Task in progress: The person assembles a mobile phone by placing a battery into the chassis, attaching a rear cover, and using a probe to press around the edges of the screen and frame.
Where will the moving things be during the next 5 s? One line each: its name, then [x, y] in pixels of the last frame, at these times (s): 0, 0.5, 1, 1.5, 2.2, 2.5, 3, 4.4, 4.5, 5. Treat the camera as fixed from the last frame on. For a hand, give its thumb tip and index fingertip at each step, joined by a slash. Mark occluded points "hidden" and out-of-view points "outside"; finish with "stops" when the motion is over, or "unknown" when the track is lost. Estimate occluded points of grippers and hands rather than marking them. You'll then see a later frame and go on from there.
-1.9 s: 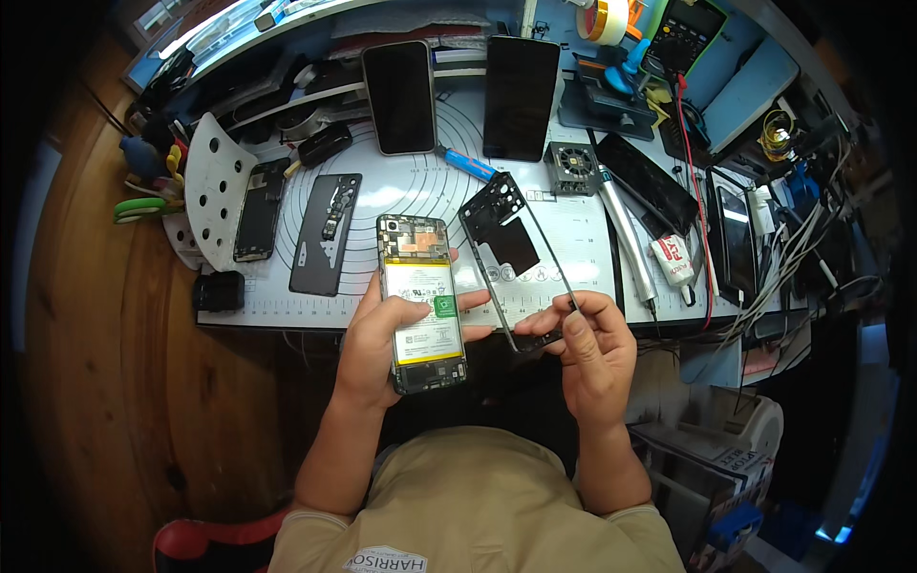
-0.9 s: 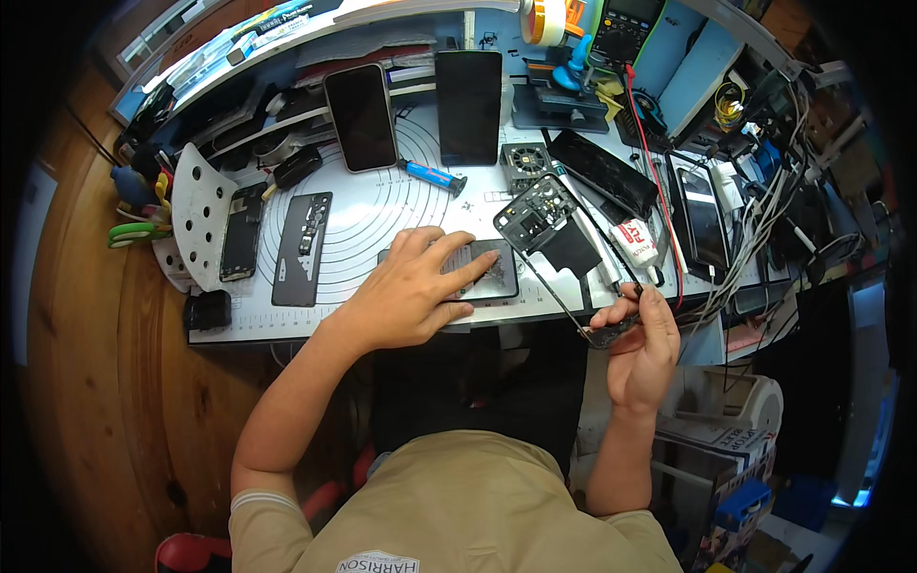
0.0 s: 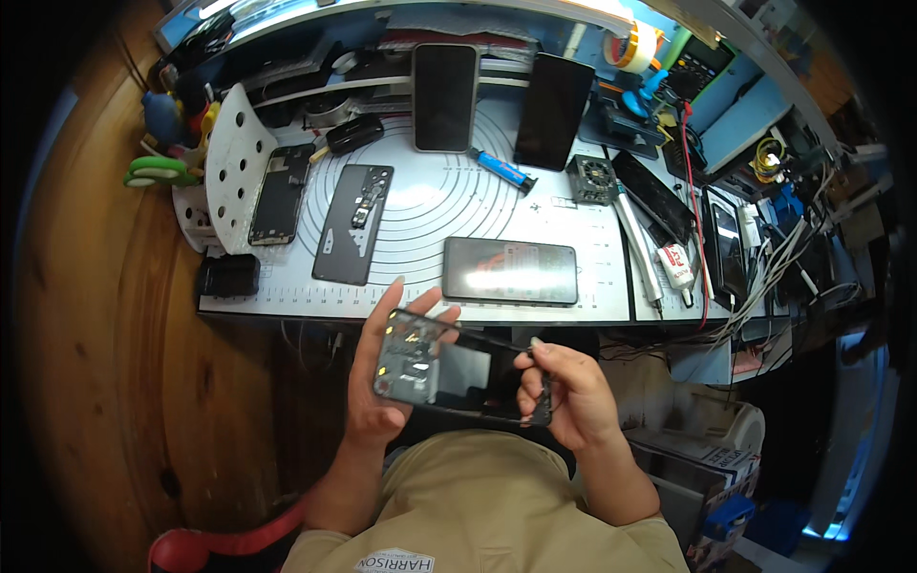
phone body with screen and exposed battery: [509, 271] [509, 271] [509, 271] [509, 271] [509, 271] [509, 271] [513, 270] [570, 246] [570, 247] [553, 257]
black hollow phone frame: [461, 368] [376, 367] [397, 351] [408, 326] [408, 328] [408, 329] [399, 328] [432, 319] stops
left hand: [398, 414]/[400, 283] [306, 355]/[348, 305] [348, 337]/[375, 294] [369, 324]/[375, 281] unknown
right hand: [544, 342]/[520, 360] [463, 312]/[454, 293] [456, 318]/[433, 305] [432, 309]/[417, 299] [424, 306]/[420, 295] [425, 304]/[422, 294] [528, 313]/[519, 248] [606, 252]/[569, 245] [608, 252]/[566, 245] [603, 240]/[543, 242]

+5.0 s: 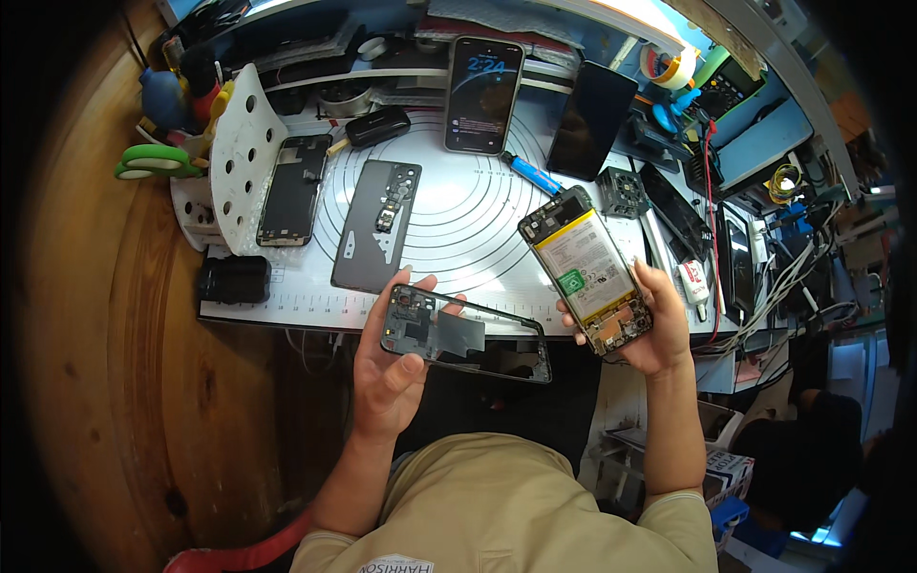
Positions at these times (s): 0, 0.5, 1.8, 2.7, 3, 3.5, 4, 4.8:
phone body with screen and exposed battery: [585, 271] [557, 276] [609, 278] [542, 323] [521, 331] [502, 347] [488, 347] [492, 356]
black hollow phone frame: [466, 334] [462, 336] [469, 358] [482, 354] [486, 361] [490, 371] [481, 374] [484, 384]
left hand: [414, 355]/[403, 273] [410, 357]/[399, 273] [408, 370]/[415, 282] [429, 355]/[431, 281] [437, 358]/[443, 284] [436, 351]/[441, 283] [431, 353]/[435, 282] [431, 359]/[434, 285]
right hand: [636, 258]/[575, 254] [596, 284]/[554, 259] [658, 264]/[647, 236] [580, 370]/[589, 328] [560, 375]/[565, 342] [549, 377]/[547, 349] [539, 405]/[524, 370] [548, 429]/[529, 379]

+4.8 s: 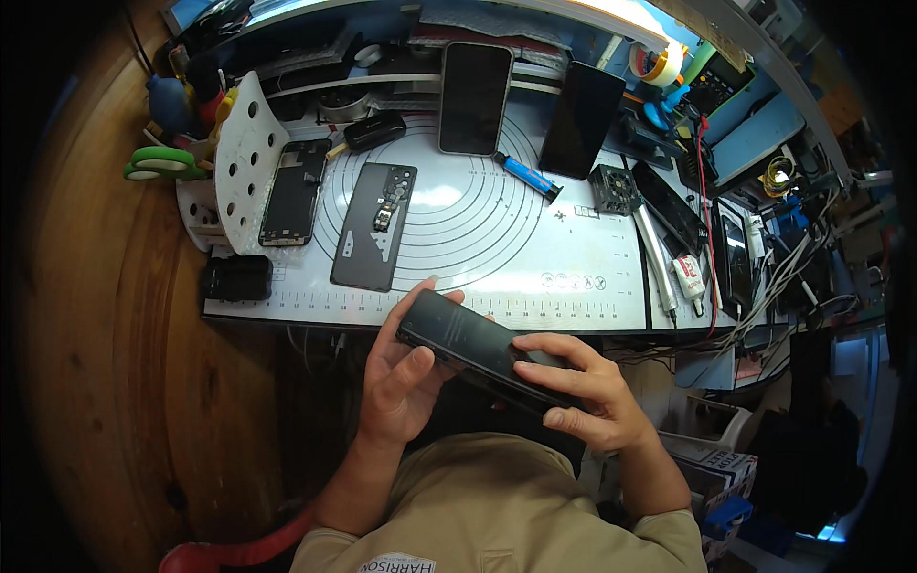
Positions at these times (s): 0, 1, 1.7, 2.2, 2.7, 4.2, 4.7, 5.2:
phone body with screen and exposed battery: [484, 348] [475, 442] [475, 463] [477, 476] [475, 481] [474, 487] stops
black hollow phone frame: [477, 377] [472, 458] [475, 463] [477, 466] [475, 472] [474, 479] stops
left hand: [425, 351]/[430, 282] [430, 424]/[431, 387] [438, 440]/[439, 409] [451, 468]/[446, 451] [453, 475]/[451, 463] [447, 479]/[442, 469] [455, 479]/[453, 468] [458, 481]/[454, 470]
right hand: [542, 421]/[521, 371] [514, 495]/[500, 456] [488, 454]/[479, 441] [497, 479]/[498, 463] [494, 488]/[491, 469] [504, 499]/[503, 466] [510, 488]/[504, 462] [509, 487]/[502, 472]

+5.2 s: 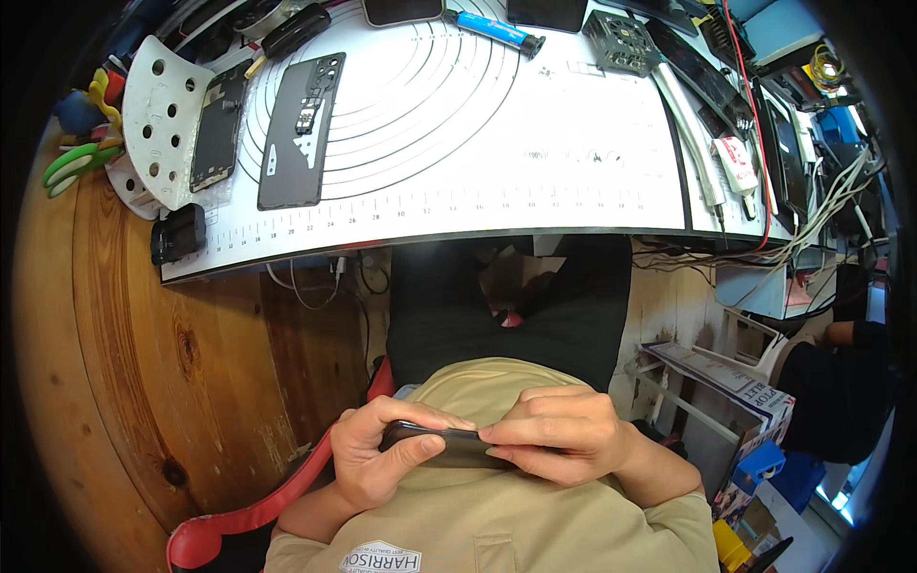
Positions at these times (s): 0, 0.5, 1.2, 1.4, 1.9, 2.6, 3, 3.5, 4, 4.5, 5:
phone body with screen and exposed battery: [463, 448] [464, 448] [465, 448] [466, 447] [430, 399] [426, 389] [507, 359] [518, 354] [497, 174] [451, 128] [459, 126]
black hollow phone frame: [461, 435] [463, 435] [464, 435] [465, 433] [431, 378] [427, 368] [507, 359] [518, 354] [497, 174] [471, 114] [482, 117]
left hand: [435, 438]/[430, 424] [438, 438]/[438, 422] [438, 437]/[439, 423] [438, 436]/[432, 421] [331, 393]/[332, 368] [325, 389]/[328, 360] [418, 365]/[418, 311] [472, 390]/[488, 313] [421, 152]/[388, 102] [474, 79]/[402, 35] [490, 85]/[425, 36]
right hand: [501, 444]/[487, 431] [504, 443]/[493, 424] [500, 449]/[492, 427] [501, 448]/[492, 425] [518, 416]/[506, 383] [514, 408]/[508, 355] [572, 329]/[546, 315] [560, 310]/[531, 306] [565, 241]/[582, 187] [542, 210]/[535, 140] [536, 197]/[524, 150]

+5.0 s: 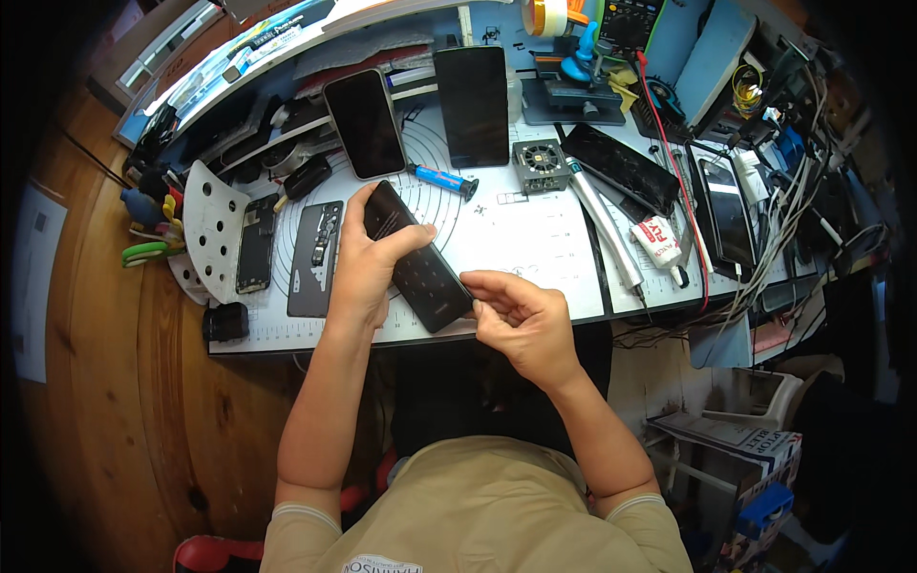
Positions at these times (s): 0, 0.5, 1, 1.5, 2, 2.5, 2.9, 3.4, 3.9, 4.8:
phone body with screen and exposed battery: [417, 262] [425, 265] [423, 266] [421, 264] [422, 264] [425, 259] [427, 262] [433, 264] [438, 268] [411, 268]
black hollow phone frame: [433, 254] [444, 257] [442, 257] [440, 257] [443, 253] [449, 250] [453, 257] [454, 266] [459, 265] [443, 277]
left hand: [433, 231]/[394, 189] [433, 222]/[410, 188] [428, 216]/[408, 187] [430, 218]/[407, 186] [432, 225]/[411, 186] [450, 288]/[403, 179] [451, 292]/[411, 175] [444, 294]/[421, 178] [447, 304]/[428, 186] [416, 305]/[418, 197]
right hand: [475, 309]/[464, 275] [462, 292]/[460, 274] [455, 281]/[456, 279] [449, 279]/[447, 267] [446, 266]/[445, 259] [452, 258]/[446, 254] [453, 269]/[443, 250] [471, 252]/[464, 227] [473, 236]/[468, 198] [468, 234]/[463, 212]

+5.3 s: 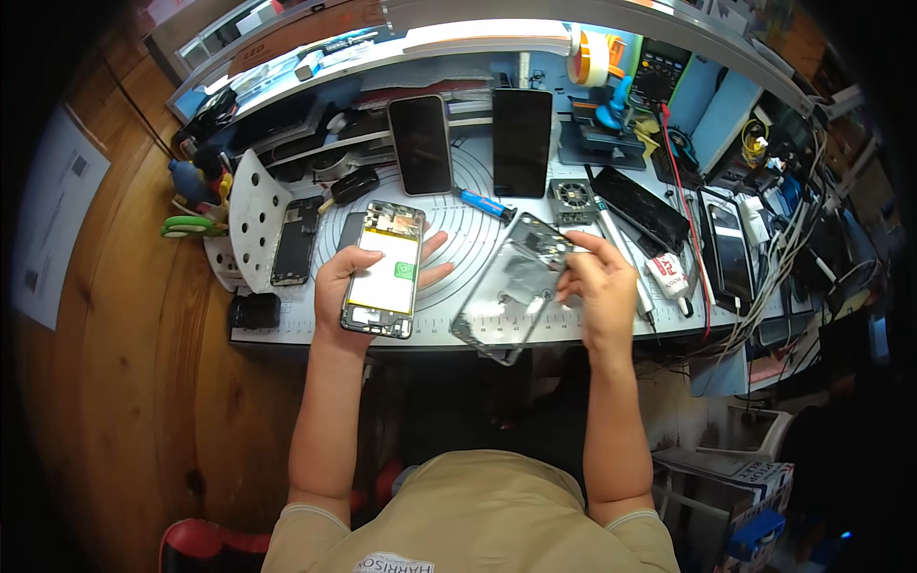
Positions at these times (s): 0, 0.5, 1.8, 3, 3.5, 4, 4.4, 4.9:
phone body with screen and exposed battery: [384, 269] [328, 271] [287, 340] [287, 356] [305, 309] [319, 273] [326, 248] [327, 253]
black hollow phone frame: [513, 288] [546, 304] [393, 280] stops
flat gray sheets: hidden hidden hidden hidden hidden hidden [592, 300] [571, 285]
left hand: [364, 249]/[409, 215] [322, 242]/[323, 215] [266, 355]/[286, 316] [274, 336]/[272, 305] [312, 279]/[304, 257] [339, 266]/[286, 227] [338, 256]/[298, 218] [339, 261]/[306, 231]
right hand: [573, 255]/[567, 237] [604, 274]/[597, 255] [838, 186]/[832, 174] [835, 180]/[835, 172] unknown

